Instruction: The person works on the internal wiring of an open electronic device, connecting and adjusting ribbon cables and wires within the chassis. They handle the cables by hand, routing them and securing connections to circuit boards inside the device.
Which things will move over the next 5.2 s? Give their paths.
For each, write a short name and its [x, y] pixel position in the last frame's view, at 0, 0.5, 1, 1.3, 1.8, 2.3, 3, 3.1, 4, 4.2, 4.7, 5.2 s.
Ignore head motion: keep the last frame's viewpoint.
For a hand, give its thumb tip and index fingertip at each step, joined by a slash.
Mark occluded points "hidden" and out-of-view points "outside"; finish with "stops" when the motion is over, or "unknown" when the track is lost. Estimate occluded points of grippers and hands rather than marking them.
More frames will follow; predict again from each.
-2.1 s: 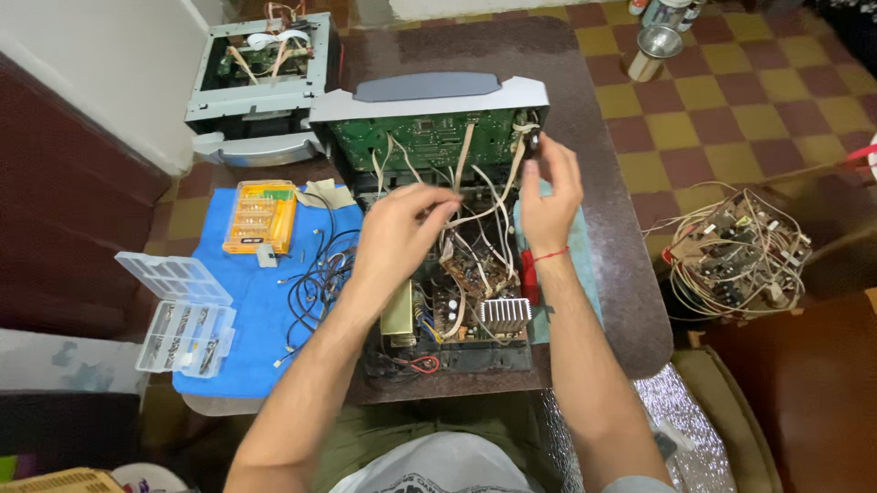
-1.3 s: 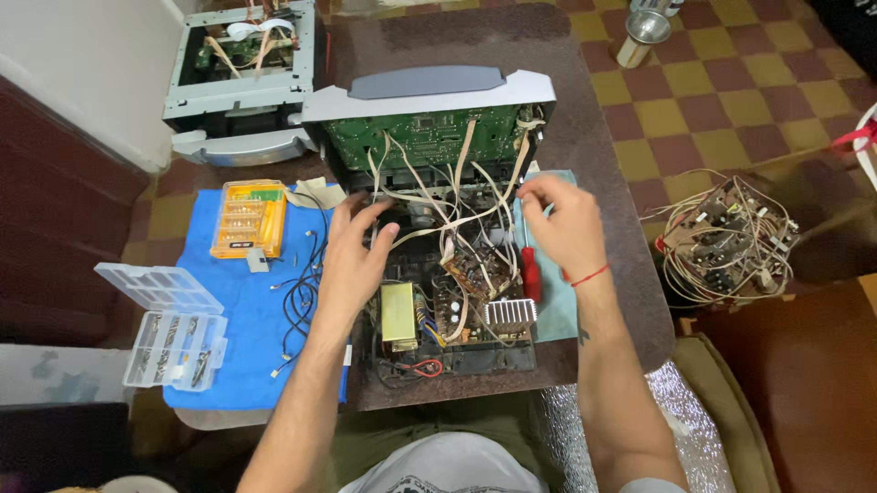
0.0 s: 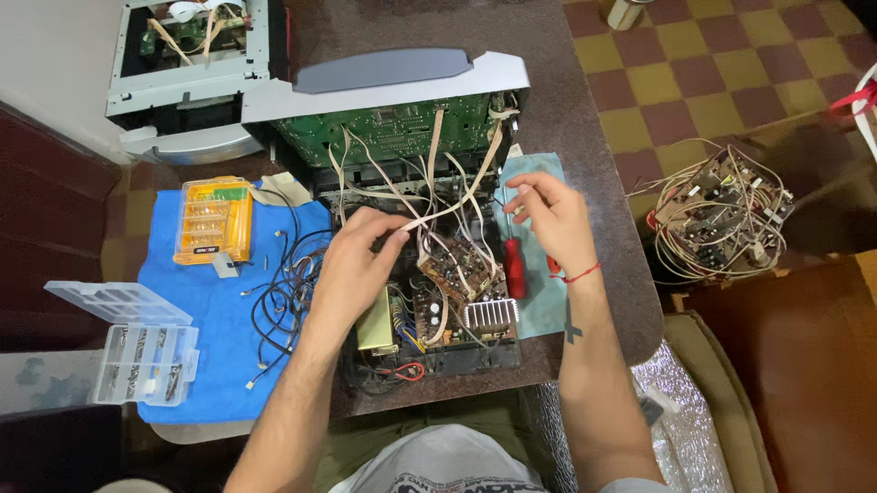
small brown circuit board with attached wires: [456, 267] [456, 267] [456, 266] [457, 266] [456, 265] [457, 265] [455, 265] [456, 264] [459, 253] stops
long beige ribbon cable: [415, 223] [414, 220] [429, 225] [430, 226] [428, 232] [431, 235] [430, 238] [430, 237] [433, 242] [434, 241] [433, 239] [447, 224]
left hand: [400, 232]/[410, 220] [392, 226]/[403, 223] [418, 238]/[428, 216] [412, 232]/[421, 211] [392, 230]/[409, 227] [421, 232]/[425, 222] [403, 237]/[399, 221] [413, 237]/[411, 237] [420, 245]/[416, 238] [423, 241]/[414, 235] [419, 231]/[411, 228] [444, 234]/[451, 216]
right hand: [525, 190]/[507, 184] [518, 188]/[511, 196] [480, 241]/[470, 239] [484, 235]/[486, 244] [483, 249]/[486, 249] [473, 250]/[487, 241] [485, 246]/[469, 218] [477, 251]/[464, 230] [491, 236]/[483, 211] [499, 238]/[490, 225] [500, 231]/[488, 219] [487, 225]/[483, 210]

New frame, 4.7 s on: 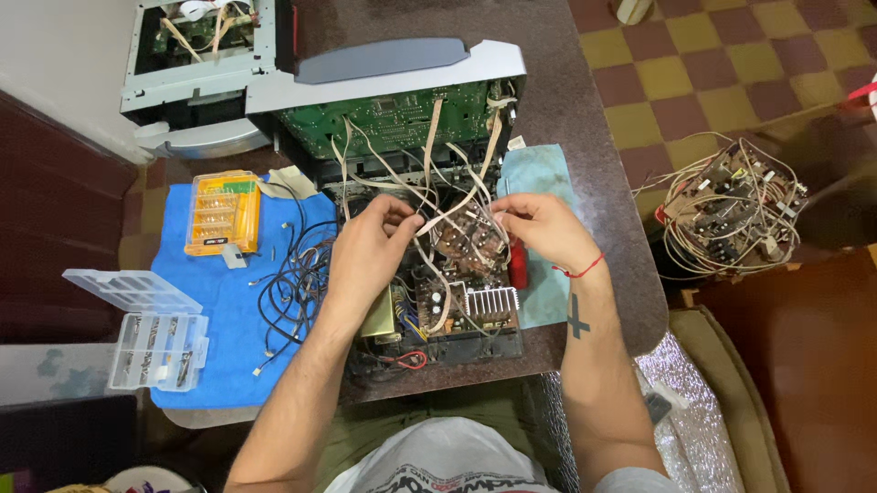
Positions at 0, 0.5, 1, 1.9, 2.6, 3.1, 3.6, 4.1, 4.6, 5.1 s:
long beige ribbon cable: [430, 225] [444, 210] [441, 219] [441, 222] [440, 221] [445, 230] [451, 230] [428, 209] [431, 203] [422, 197]
left hand: [417, 219]/[410, 217] [442, 221]/[449, 204] [438, 236]/[438, 224] [440, 236]/[434, 227] [458, 227]/[435, 222] [445, 241]/[447, 226] [456, 253]/[445, 232] [432, 214]/[422, 212] [429, 207]/[425, 200] [421, 206]/[422, 205]
right hand: [500, 220]/[488, 209] [487, 215]/[483, 199] [487, 226]/[481, 218] [488, 238]/[483, 232] [490, 231]/[484, 196] [482, 216]/[481, 198] [482, 224]/[478, 209] [484, 216]/[480, 205] [489, 269]/[486, 218] [498, 235]/[489, 215]

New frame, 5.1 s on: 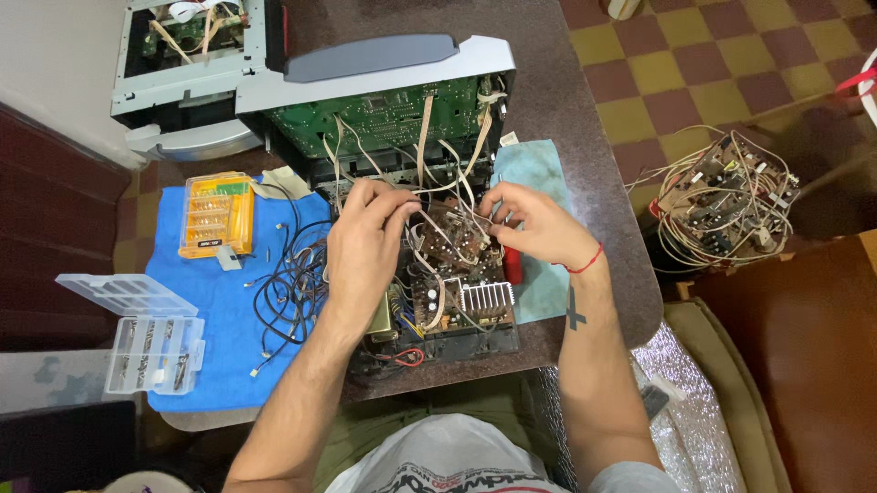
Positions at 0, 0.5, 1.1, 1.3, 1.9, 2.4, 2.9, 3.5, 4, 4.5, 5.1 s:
small brown circuit board with attached wires: [452, 237] [455, 238] [453, 240] [454, 240] [477, 226] [492, 195] [478, 202] [481, 201] [480, 209] [476, 205] [466, 198]
long beige ribbon cable: [415, 193] [416, 203] [416, 203] [416, 203] [416, 203] [416, 203] [416, 203] [440, 184] [426, 166] [431, 173] [428, 173]
left hand: [415, 203]/[416, 202] [449, 260]/[441, 242] [421, 254]/[429, 244] [418, 250]/[426, 242] [439, 236]/[447, 222] [435, 240]/[440, 209] [451, 248]/[440, 230] [447, 198]/[452, 178] [421, 188]/[430, 168] [416, 193]/[435, 185] [405, 199]/[413, 188]
right hand: [493, 231]/[484, 211] [491, 233]/[476, 214] [483, 239]/[470, 213] [481, 236]/[471, 210] [505, 208]/[500, 213] [524, 159]/[504, 162] [503, 219]/[493, 187] [503, 214]/[507, 168] [495, 242]/[493, 187] [492, 234]/[487, 178] [486, 226]/[488, 175]

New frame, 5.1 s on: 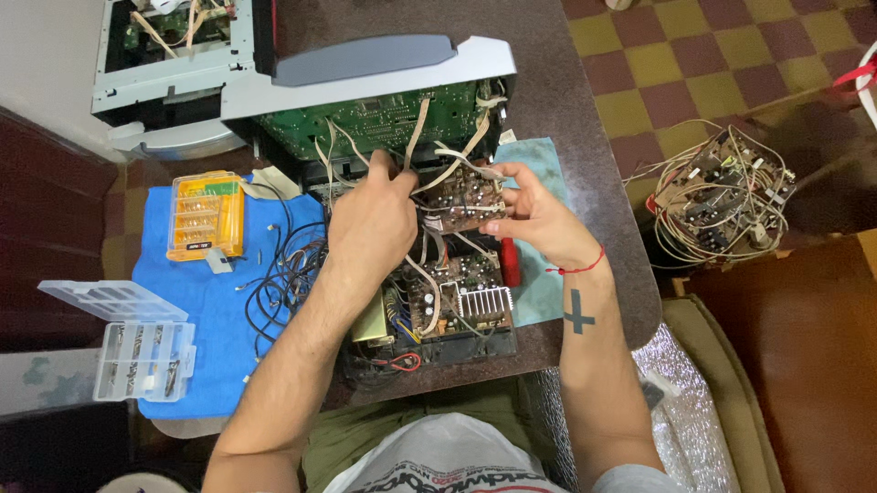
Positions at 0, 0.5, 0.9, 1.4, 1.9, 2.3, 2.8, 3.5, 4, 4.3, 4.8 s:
left hand: [400, 202]/[408, 190] [385, 211]/[409, 200] [388, 209]/[410, 202] [455, 232]/[432, 183] [432, 237]/[431, 180] [431, 238]/[431, 182] [431, 238]/[435, 162] [431, 239]/[440, 158] [430, 235]/[446, 171] [432, 237]/[445, 167] [421, 238]/[436, 163]
right hand: [484, 229]/[485, 176] [479, 233]/[486, 178] [480, 233]/[485, 179] [477, 229]/[482, 176] [478, 225]/[482, 171] [482, 229]/[486, 167] [476, 234]/[490, 163] [498, 224]/[491, 172] [510, 194]/[489, 169] [509, 193]/[490, 168] [496, 189]/[488, 163]

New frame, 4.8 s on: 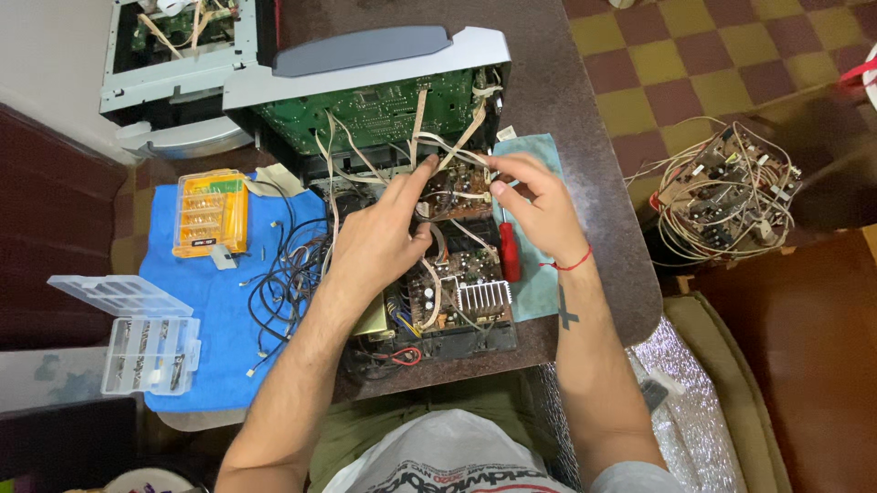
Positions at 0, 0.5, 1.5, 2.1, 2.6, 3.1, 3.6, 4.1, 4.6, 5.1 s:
left hand: [419, 232]/[433, 157] [433, 232]/[437, 153] [431, 237]/[438, 163] [402, 246]/[395, 184] [343, 285]/[356, 271] [376, 334]/[378, 319] [372, 333]/[377, 320] [382, 250]/[378, 208] [435, 249]/[428, 178] [421, 230]/[424, 179]
right hand: [493, 183]/[485, 158] [493, 186]/[492, 160] [503, 183]/[495, 167] [523, 167]/[512, 157] [494, 222]/[484, 224] [499, 303]/[488, 277] [510, 303]/[497, 279] [495, 226]/[501, 176] [470, 223]/[471, 156] [465, 217]/[473, 153]

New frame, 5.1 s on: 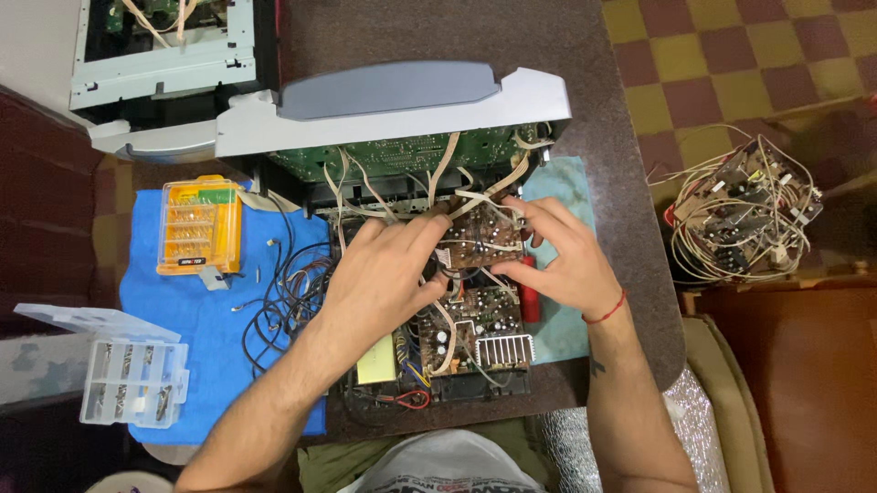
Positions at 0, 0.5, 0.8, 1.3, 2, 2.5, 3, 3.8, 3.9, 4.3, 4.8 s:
left hand: [439, 276]/[446, 221] [438, 271]/[448, 224] [436, 269]/[445, 217] [434, 269]/[447, 217] [435, 273]/[447, 219] [443, 279]/[446, 219] [449, 273]/[448, 201] [446, 271]/[444, 206] [447, 272]/[444, 207] [443, 284]/[441, 199] [450, 279]/[446, 210]

